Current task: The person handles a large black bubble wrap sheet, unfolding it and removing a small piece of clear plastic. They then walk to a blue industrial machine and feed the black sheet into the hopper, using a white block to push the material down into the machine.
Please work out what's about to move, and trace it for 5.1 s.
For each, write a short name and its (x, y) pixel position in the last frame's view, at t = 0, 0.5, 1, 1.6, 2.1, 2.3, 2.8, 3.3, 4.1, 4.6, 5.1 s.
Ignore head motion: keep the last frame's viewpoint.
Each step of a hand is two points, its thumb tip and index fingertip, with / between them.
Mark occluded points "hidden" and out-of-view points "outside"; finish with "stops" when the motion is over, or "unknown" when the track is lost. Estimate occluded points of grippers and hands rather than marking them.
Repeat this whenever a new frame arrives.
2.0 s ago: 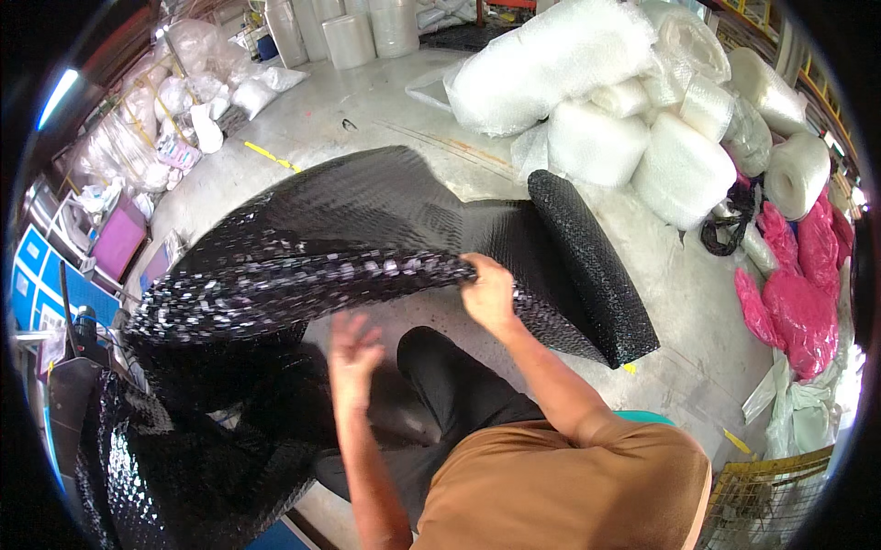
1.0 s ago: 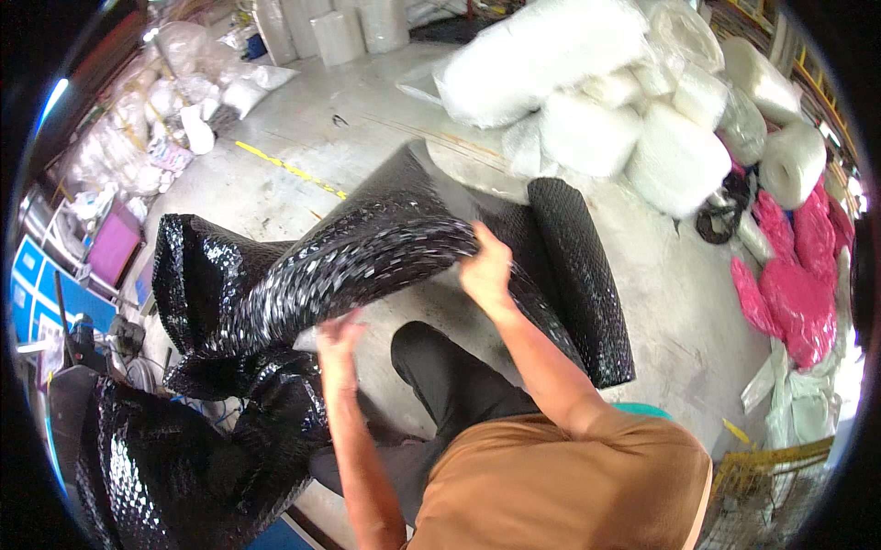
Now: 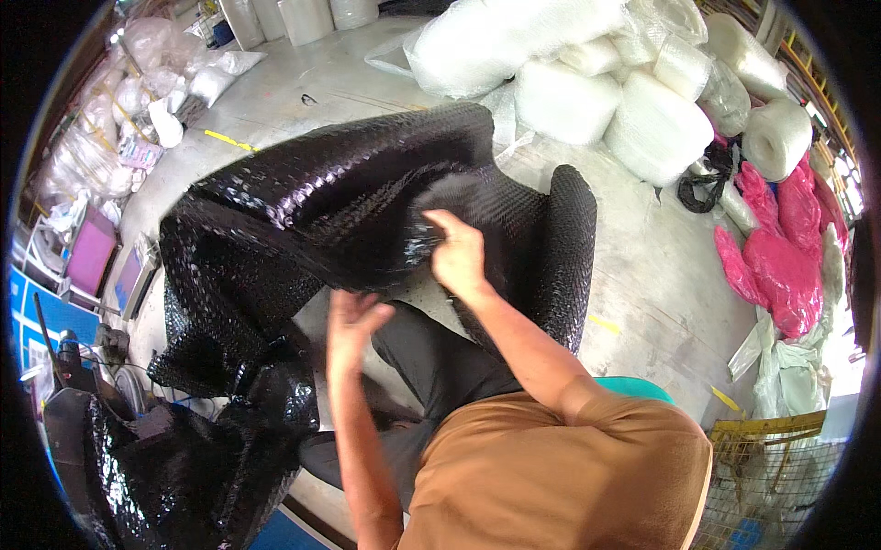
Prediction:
large black bubble wrap sheet: (344, 220) (364, 228) (272, 225) (238, 286) (278, 204) (331, 204) (320, 203) (311, 236) (296, 210) (289, 216) (296, 244)
left hand: (388, 312)/(351, 272) (276, 263)/(303, 238) (322, 269)/(310, 246) (301, 246)/(312, 229) (328, 284)/(281, 253) (433, 289)/(387, 267) (146, 305)/(153, 259) (408, 290)/(390, 265) (433, 306)/(413, 271) (193, 256)/(220, 211) (408, 292)/(378, 264)
right hand: (446, 242)/(427, 214) (409, 317)/(424, 256) (493, 224)/(485, 203) (393, 305)/(417, 240) (467, 234)/(465, 205) (338, 277)/(314, 243) (459, 299)/(464, 288) (313, 315)/(318, 305) (387, 255)/(374, 236) (436, 310)/(445, 279) (324, 316)/(323, 287)

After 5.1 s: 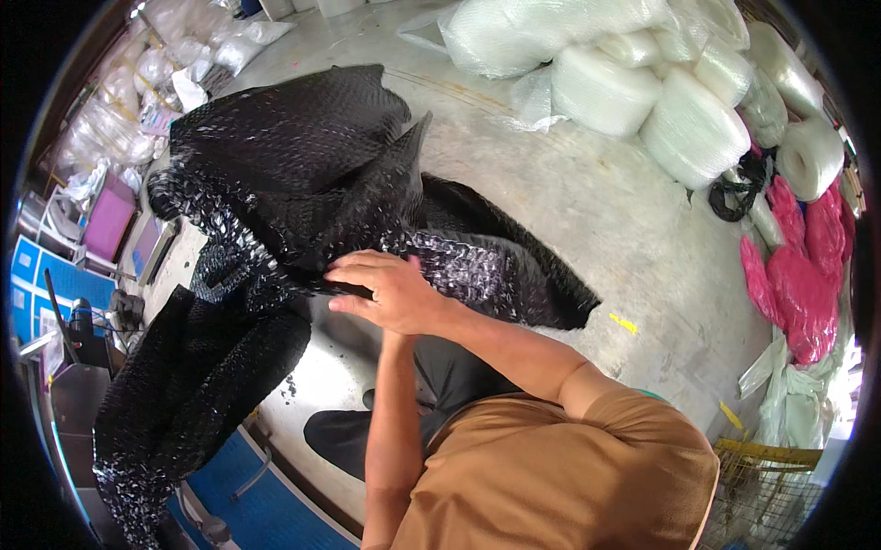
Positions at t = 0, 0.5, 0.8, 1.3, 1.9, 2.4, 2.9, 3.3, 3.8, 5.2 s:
large black bubble wrap sheet: (310, 227) (286, 251) (295, 271) (280, 306) (274, 308) (285, 311) (262, 305) (229, 312) (246, 305) (256, 317)
small clear plastic piece: hidden hidden hidden hidden hidden hidden (385, 339) (375, 341) (359, 319) (382, 324)
left hand: (426, 280)/(396, 249) (290, 276)/(292, 261) (236, 317)/(247, 294) (225, 386)/(232, 364) (241, 387)/(248, 369) (271, 376)/(219, 409) (361, 323)/(360, 335) (355, 323)/(354, 322) (310, 332)/(316, 329) (280, 351)/(280, 357)
right hand: (336, 305)/(336, 275) (468, 278)/(468, 269) (451, 310)/(459, 303) (419, 316)/(420, 305) (414, 296)/(427, 291) (418, 290)/(432, 286) (376, 327)/(382, 322) (374, 331)/(375, 325) (368, 316)/(373, 298) (435, 310)/(448, 314)

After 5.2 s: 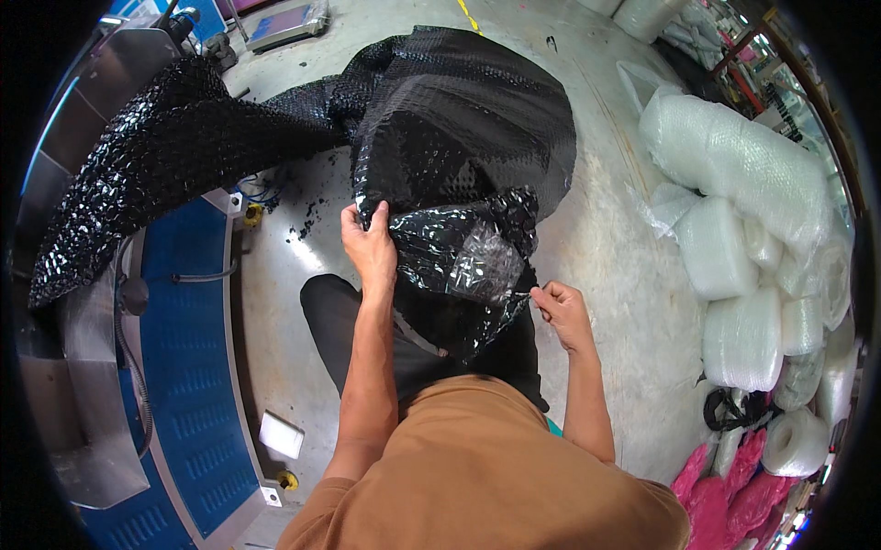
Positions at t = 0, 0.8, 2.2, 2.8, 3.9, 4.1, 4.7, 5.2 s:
large black bubble wrap sheet: (413, 158) (422, 151) (411, 169) (409, 163) (319, 125) stops
small clear plastic piece: (485, 264) (494, 285) (469, 331) (536, 336) (623, 308) (595, 299) (448, 280) (428, 304)
left hand: (381, 202)/(373, 206) (410, 206)/(398, 207) (351, 187)/(340, 194) (352, 193)/(343, 198) (566, 275)/(591, 289) (545, 279)/(565, 268) (426, 278)/(418, 272) (412, 301)/(405, 271)
right hand: (536, 294)/(543, 306) (502, 286)/(518, 262) (495, 329)/(491, 342) (575, 346)/(556, 342) (646, 323)/(658, 276) (619, 315)/(629, 270) (498, 337)/(474, 255) (470, 293)/(458, 273)

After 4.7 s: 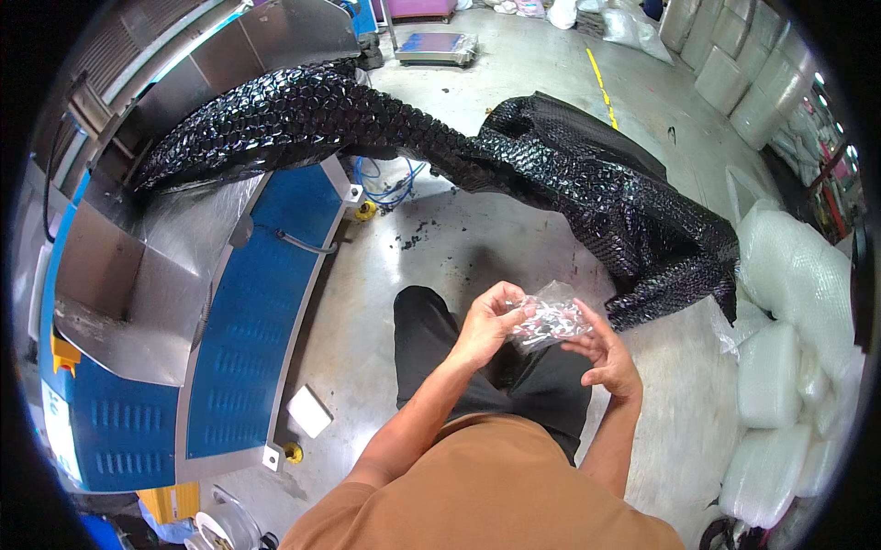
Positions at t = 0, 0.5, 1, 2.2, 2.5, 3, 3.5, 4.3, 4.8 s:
small clear plastic piece: (551, 319) (527, 334) (553, 284) (531, 300) (532, 301) (528, 303) (536, 327) (549, 306) (526, 292)
left hand: (532, 312)/(527, 305) (516, 327)/(518, 300) (522, 336)/(520, 270) (515, 294)/(519, 275) (504, 282)/(523, 271) (516, 298)/(513, 264) (521, 328)/(534, 255) (526, 299)/(525, 273) (516, 287)/(516, 278)
right hand: (578, 376)/(577, 305) (563, 336)/(558, 317) (583, 310)/(578, 293) (560, 313)/(552, 293) (565, 314)/(551, 304) (562, 324)/(550, 296) (554, 327)/(548, 310) (566, 299)/(562, 293) (570, 307)/(572, 279)

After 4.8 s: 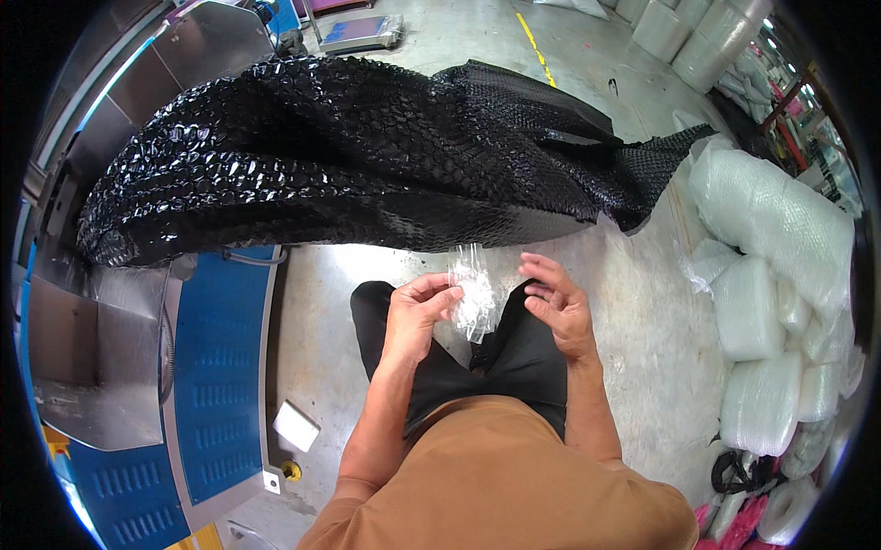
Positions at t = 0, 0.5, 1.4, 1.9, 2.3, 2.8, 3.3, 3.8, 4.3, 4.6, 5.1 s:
small clear plastic piece: (474, 294) (491, 291) (498, 293) (504, 293) (493, 298) (470, 291) (493, 302) (484, 324) (484, 327) (480, 324) (488, 333)
left hand: (462, 291)/(461, 280) (478, 296)/(480, 286) (491, 308)/(487, 306) (495, 304)/(493, 303) (489, 299)/(486, 302) (475, 299)/(472, 298) (486, 311)/(486, 301) (481, 318)/(474, 309) (487, 329)/(487, 322) (482, 318)/(482, 316) (482, 329)/(485, 317)
right hand: (524, 307)/(523, 274) (507, 312)/(510, 302) (520, 296)/(522, 285) (526, 300)/(518, 279) (514, 312)/(506, 295) (489, 318)/(485, 295) (507, 309)/(502, 294) (497, 312)/(490, 318) (500, 317)/(512, 329) (497, 322)/(504, 297) (473, 353)/(477, 310)

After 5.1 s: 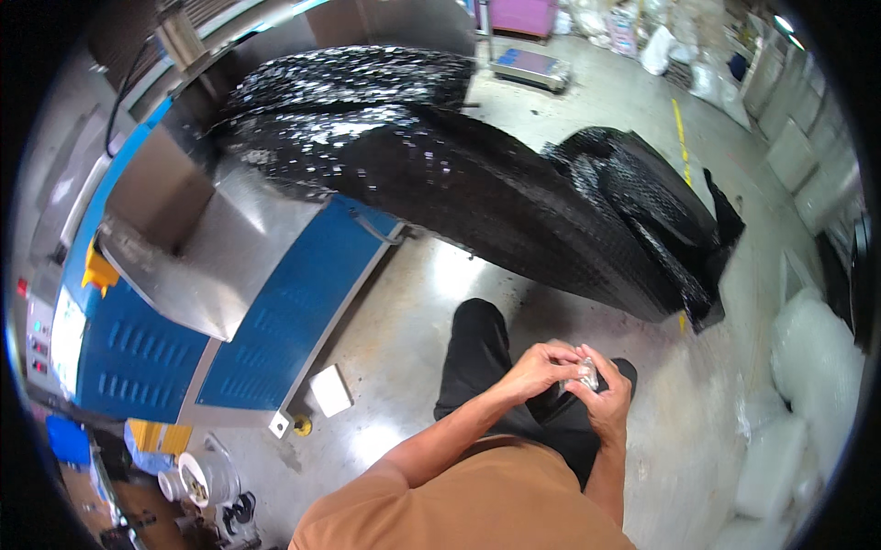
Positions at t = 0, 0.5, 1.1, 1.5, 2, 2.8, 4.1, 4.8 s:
small clear plastic piece: (585, 374) (599, 384) (605, 405) (608, 402) (615, 395) (586, 404) hidden hidden
left hand: (582, 369)/(585, 361) (582, 369)/(592, 372) (525, 322)/(536, 323) (503, 310)/(524, 314) (508, 296)/(529, 314) (582, 306)/(585, 324) (679, 336)/(667, 332) (775, 327)/(767, 328)
right hand: (568, 385)/(586, 351) (613, 368)/(600, 372) (608, 386)/(602, 389) (607, 386)/(596, 378) (621, 376)/(604, 391) (592, 386)/(582, 391) (672, 504)/(653, 514) (729, 462)/(723, 465)

